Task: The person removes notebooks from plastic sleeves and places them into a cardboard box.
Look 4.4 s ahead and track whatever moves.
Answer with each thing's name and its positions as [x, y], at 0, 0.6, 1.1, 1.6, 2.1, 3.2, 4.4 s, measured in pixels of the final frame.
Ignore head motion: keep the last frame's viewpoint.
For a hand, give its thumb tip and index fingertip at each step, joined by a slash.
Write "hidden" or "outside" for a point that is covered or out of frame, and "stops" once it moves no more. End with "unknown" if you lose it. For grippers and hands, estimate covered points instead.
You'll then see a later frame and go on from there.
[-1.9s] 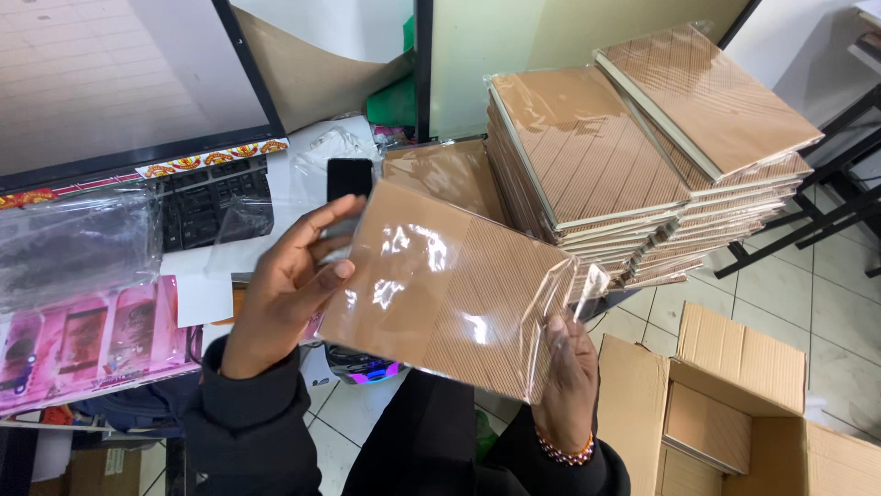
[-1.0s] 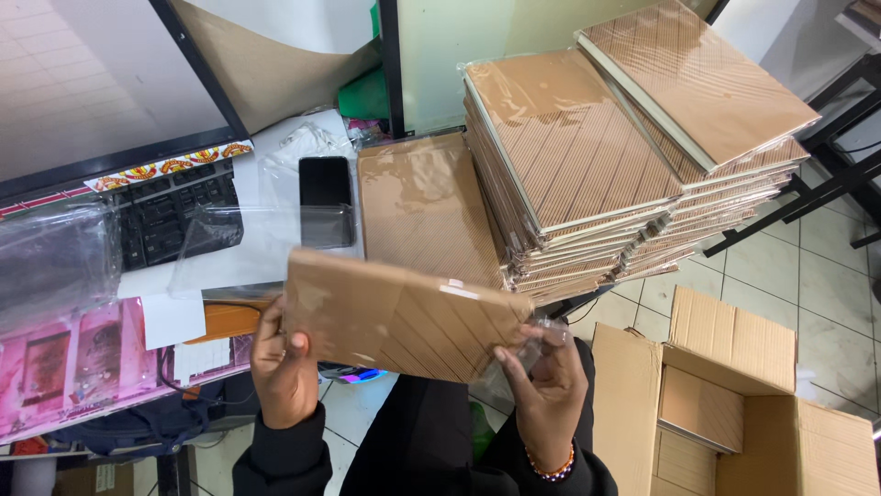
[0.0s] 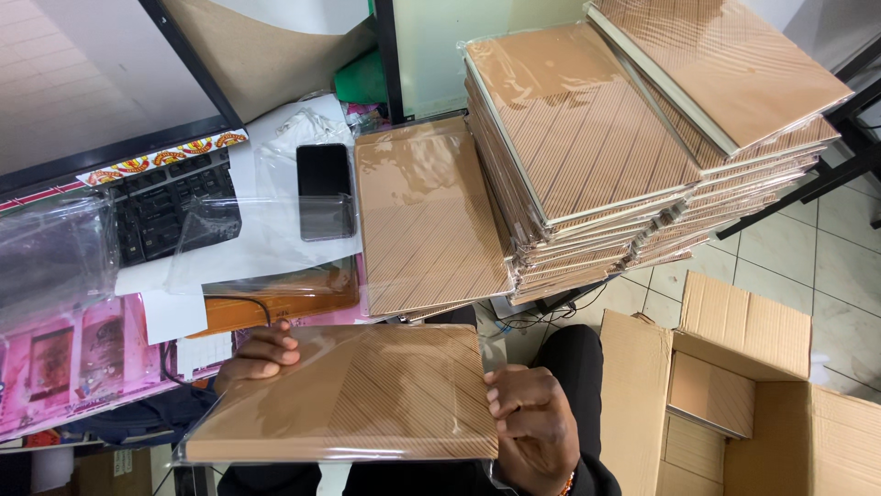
tan striped notebook: [355, 393] [349, 397] [352, 392] [418, 312] [418, 319] [440, 332] [471, 340]
clear plastic sleeve: [355, 393] [349, 396] [351, 392] [418, 312] [420, 319] [436, 332] [430, 329]
left hand: [262, 393]/[273, 371] [256, 398]/[265, 372] [253, 422]/[277, 361] [287, 344]/[294, 324] [277, 347]/[284, 354] [306, 327]/[304, 334] [338, 331]/[344, 288]
right hand: [502, 415]/[505, 430] [484, 415]/[489, 423] [483, 416]/[464, 398] [503, 356]/[506, 342] [498, 366]/[527, 362] [521, 384]/[531, 341] [553, 376]/[562, 366]

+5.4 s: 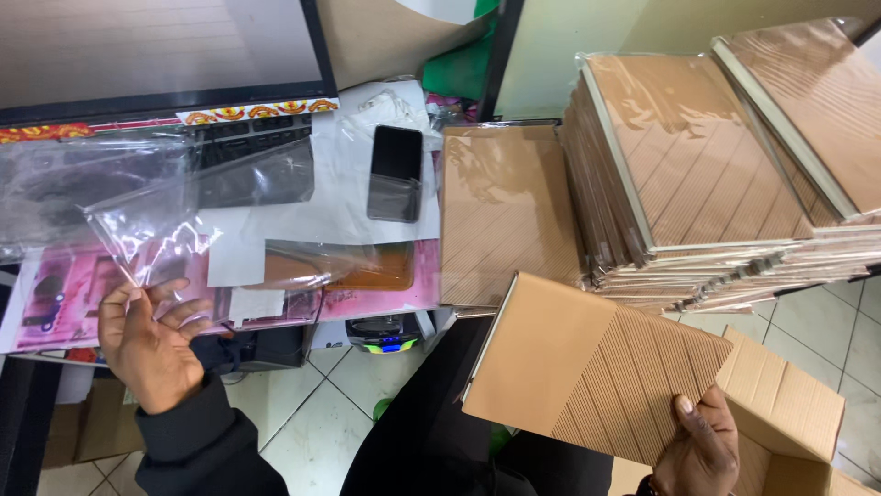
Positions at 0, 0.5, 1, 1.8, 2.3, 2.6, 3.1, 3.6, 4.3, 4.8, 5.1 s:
tan striped notebook: [595, 369] [581, 361] [532, 360] [366, 194] [556, 232] [500, 197] [575, 303] [592, 344] [706, 455] [762, 472] outside
clear plastic sleeve: [213, 227] [278, 190] [315, 180] [315, 180] [315, 180] [315, 180] [315, 180] [315, 180] [315, 180] hidden hidden
left hand: [146, 293]/[144, 285] [183, 210]/[122, 181] [381, 358]/[355, 282] [349, 276]/[333, 231] [483, 292]/[457, 211] [465, 298]/[468, 241] [527, 395]/[542, 297] [540, 404]/[568, 360] outside [770, 421]/[746, 421] [794, 456]/[766, 438]
right hand: [685, 404]/[691, 371] [670, 397]/[679, 421] [620, 391]/[628, 379] [508, 335]/[542, 262] [521, 286]/[595, 238] [476, 341]/[592, 245] [612, 469]/[511, 305] [656, 477]/[583, 361] outside/[673, 466] outside outside

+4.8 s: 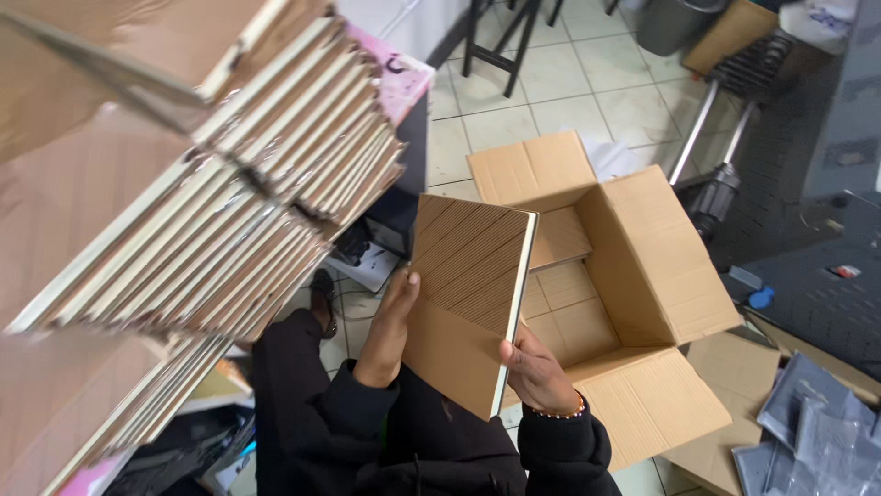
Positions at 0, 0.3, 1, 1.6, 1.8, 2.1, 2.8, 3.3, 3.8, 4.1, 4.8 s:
tan striped notebook: [465, 303] [510, 300] [546, 267] [576, 258] [566, 259] [560, 258] [547, 240] [545, 240] [545, 245] [538, 250] [538, 250]
left hand: [413, 279]/[417, 284] [482, 263]/[481, 254] [541, 249]/[532, 236] [537, 277]/[532, 287] [532, 267]/[529, 278] [528, 250]/[528, 260] [514, 240]/[509, 240] [516, 229]/[500, 241] [502, 229]/[501, 231] [502, 236]/[491, 239] [509, 223]/[503, 236]
right hand: [501, 345]/[476, 332] [558, 314]/[514, 305] [572, 295]/[554, 283] [585, 272]/[590, 271] [574, 273]/[580, 271] [567, 275]/[572, 272] [553, 252]/[555, 249] [552, 254]/[552, 251] [554, 263]/[555, 260] [557, 268]/[568, 270] [594, 254]/[577, 265]

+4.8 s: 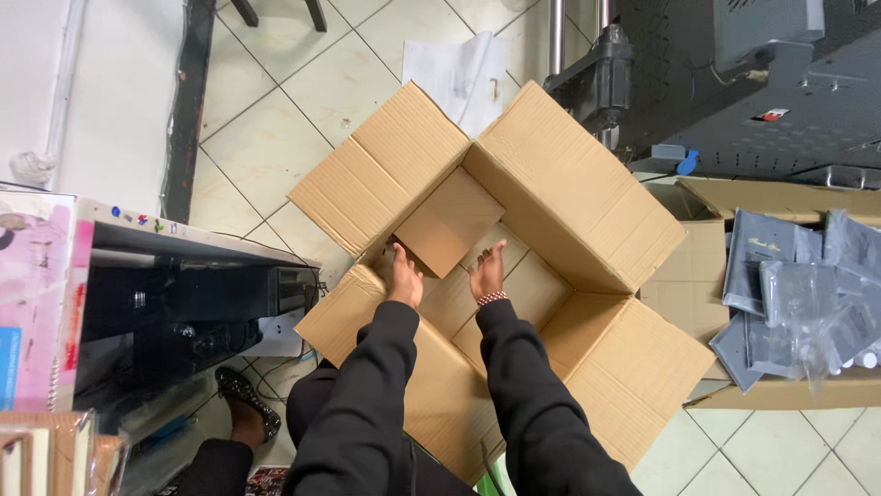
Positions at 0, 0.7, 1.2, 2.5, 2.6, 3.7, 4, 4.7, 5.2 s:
open cardboard box: [496, 273] [505, 282] [493, 329] [462, 315] stops
left hand: [392, 241]/[396, 249] outside/[386, 469] outside outside outside outside outside outside outside
right hand: [507, 237]/[494, 245] [450, 370]/[447, 345] [430, 415]/[425, 400] outside unknown

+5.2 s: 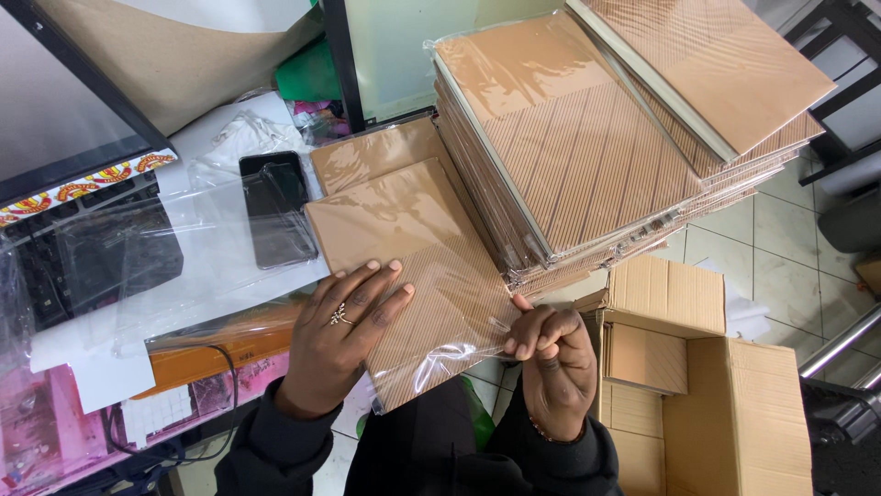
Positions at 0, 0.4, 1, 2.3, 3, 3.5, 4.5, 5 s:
tan striped notebook: [410, 282] [411, 275] [412, 275] [416, 273] [404, 310] [402, 314] [414, 320] [410, 330]
clear plastic sleeve: [410, 282] [410, 275] [412, 275] [421, 283] [404, 311] [403, 314] [415, 321] [406, 329]
left hand: [385, 305]/[411, 289] [386, 302]/[414, 285] [393, 297]/[413, 284] [391, 308]/[412, 280] [411, 364]/[425, 335] [397, 439]/[387, 349] [268, 344]/[270, 342] [247, 362]/[246, 371]
right hand: [546, 340]/[543, 348] [470, 381]/[482, 328] [493, 349]/[484, 362] [473, 403]/[451, 386] [514, 357]/[523, 317] [493, 356]/[493, 315] [527, 348]/[501, 322] [526, 353]/[511, 309]

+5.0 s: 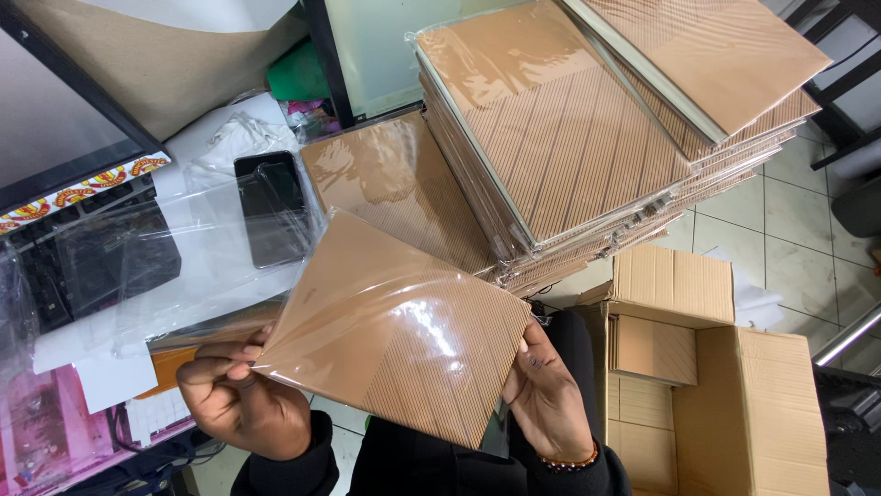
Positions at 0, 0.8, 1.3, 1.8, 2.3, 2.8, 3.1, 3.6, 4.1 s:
tan striped notebook: [399, 328] [426, 338] [419, 346] [446, 353] [442, 346] [470, 336] [476, 334] [471, 334] [460, 340]
clear plastic sleeve: [394, 327] [361, 314] [342, 319] [273, 308] [268, 288] [170, 290] [164, 287] [166, 262] [166, 262]
left hand: [237, 363]/[237, 372] [201, 349]/[207, 350] [299, 346]/[308, 323] [214, 340]/[238, 319] [292, 342]/[280, 316] [168, 348]/[183, 307] [183, 330]/[170, 295] [168, 336]/[61, 371] [369, 393]/[325, 313]
right hand: [519, 349]/[504, 305] [532, 355]/[527, 310] [510, 370]/[543, 388] [538, 363]/[554, 379] [535, 358]/[546, 378] [566, 357]/[584, 373] [573, 355]/[591, 374] [570, 355]/[589, 374] [567, 370]/[576, 351]

